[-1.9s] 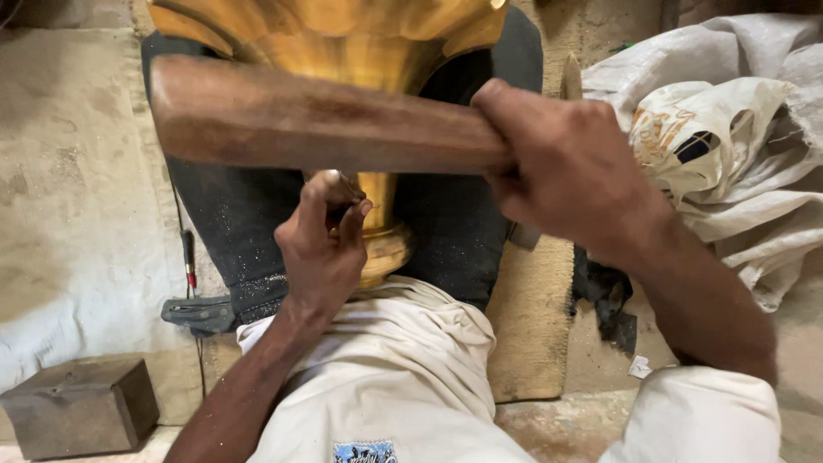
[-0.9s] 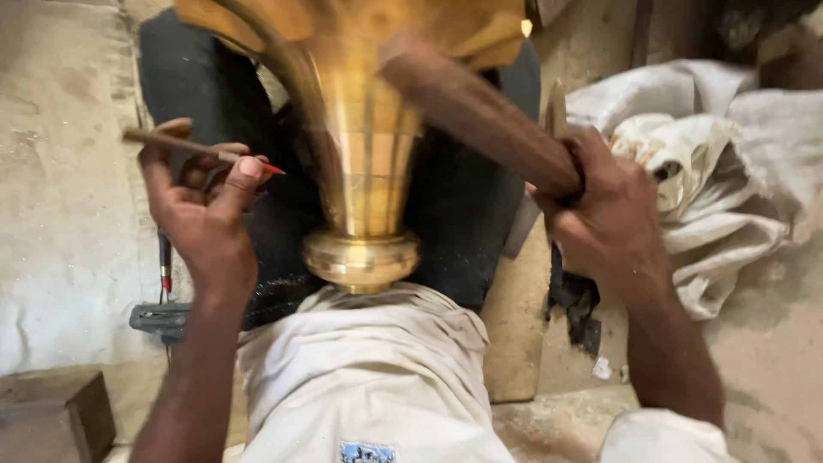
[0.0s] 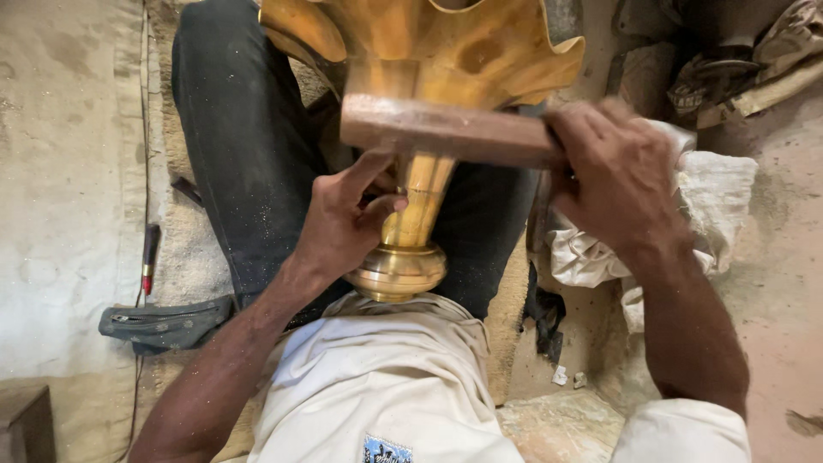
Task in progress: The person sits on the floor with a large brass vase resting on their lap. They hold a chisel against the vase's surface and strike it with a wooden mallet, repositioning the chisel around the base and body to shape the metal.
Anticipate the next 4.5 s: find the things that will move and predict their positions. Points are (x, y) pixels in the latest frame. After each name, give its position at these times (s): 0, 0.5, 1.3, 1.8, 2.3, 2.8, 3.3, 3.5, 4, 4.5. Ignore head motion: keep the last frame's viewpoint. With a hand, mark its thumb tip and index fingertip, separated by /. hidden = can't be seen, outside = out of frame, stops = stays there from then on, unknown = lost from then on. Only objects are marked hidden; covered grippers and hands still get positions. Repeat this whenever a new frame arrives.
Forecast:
wooden mallet: (482, 136) (518, 160) (543, 261) (518, 303) (537, 310) (560, 223) (523, 141) (548, 174) (548, 252) (532, 205)
thin metal chisel: (390, 174) (392, 183) (450, 228) (442, 264) (450, 262) (438, 208) (380, 177) (392, 166) (430, 220) (410, 196)
left hand: (404, 199)/(402, 143) (406, 204)/(411, 164) (406, 219)/(472, 219) (413, 240)/(457, 265) (413, 236)/(463, 262) (401, 210)/(454, 198) (388, 207)/(381, 165) (395, 198)/(408, 153) (399, 223)/(449, 209) (392, 216)/(418, 182)
right hand: (557, 162)/(553, 122) (579, 183)/(584, 150) (538, 281)/(563, 265) (523, 297)/(543, 292) (526, 284)/(538, 291) (573, 257)/(588, 232) (590, 199)/(598, 159) (581, 221)/(600, 174) (545, 276)/(569, 255) (567, 242)/(582, 196)

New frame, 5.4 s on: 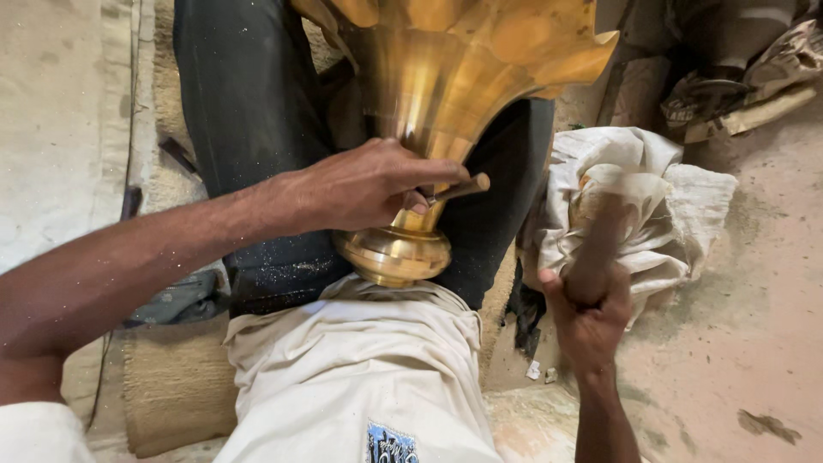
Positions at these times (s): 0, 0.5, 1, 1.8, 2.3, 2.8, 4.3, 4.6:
wooden mallet: (595, 251) (567, 296) (534, 294) (546, 223) (566, 272) (565, 353) (523, 119) (511, 88)
thin metal chisel: (457, 190) (458, 233) (457, 258) (438, 205) (444, 237) (429, 278) (355, 181) (392, 156)
left hand: (422, 200)/(472, 178) (426, 227)/(475, 228) (420, 236)/(466, 248) (405, 215)/(460, 192) (412, 230)/(467, 233) (394, 251)/(425, 266) (375, 199)/(352, 163) (404, 192)/(402, 157)
right hand: (551, 271)/(589, 263) (529, 287)/(552, 290) (536, 297)/(556, 294) (535, 258)/(551, 247) (551, 268)/(580, 265) (563, 285)/(591, 296) (564, 133)/(577, 107) (553, 113)/(575, 68)

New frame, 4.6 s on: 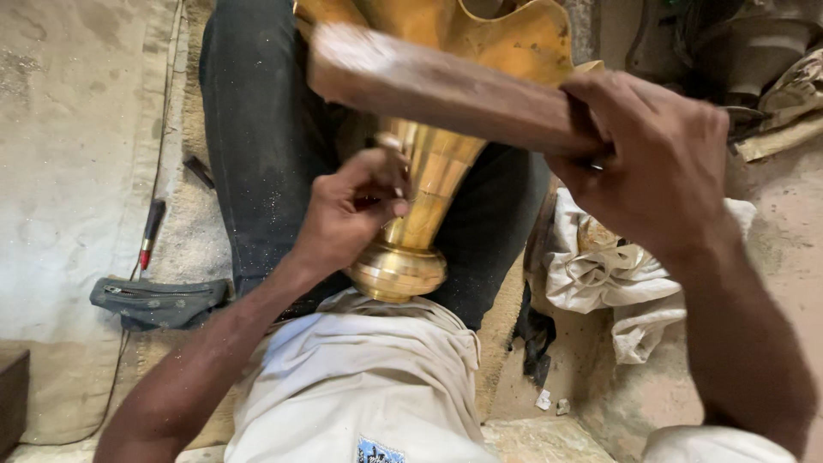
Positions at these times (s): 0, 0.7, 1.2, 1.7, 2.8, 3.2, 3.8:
wooden mallet: (502, 109) (530, 161) (524, 169) (453, 141) (451, 153) (560, 184) (561, 293)
thin metal chisel: (393, 171) (422, 188) (422, 189) (381, 192) (396, 195) (447, 200) (473, 251)
left hand: (404, 205)/(402, 172) (419, 209)/(429, 157) (417, 215)/(429, 176) (403, 216)/(384, 182) (415, 217)/(396, 202) (411, 223)/(448, 188) (442, 250)/(489, 248)
right hand: (542, 132)/(560, 91) (589, 184)/(589, 145) (579, 200)/(581, 158) (535, 172)/(522, 123) (545, 196)/(534, 147) (565, 234)/(577, 208) (524, 278)/(534, 277)

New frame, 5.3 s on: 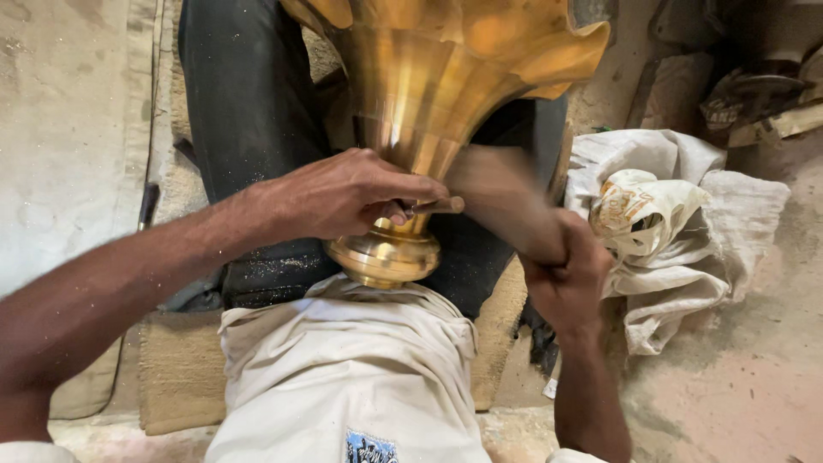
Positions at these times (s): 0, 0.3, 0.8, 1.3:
wooden mallet: (521, 216) (575, 236) (560, 133) (482, 105)
thin metal chisel: (431, 206) (434, 200) (377, 127) (384, 152)
left hand: (392, 211)/(447, 204) (398, 203)/(446, 193) (402, 162)/(374, 95) (403, 163)/(373, 134)
right hand: (520, 233)/(542, 213) (511, 235)/(526, 246) (497, 204)/(532, 196) (540, 100)/(551, 81)

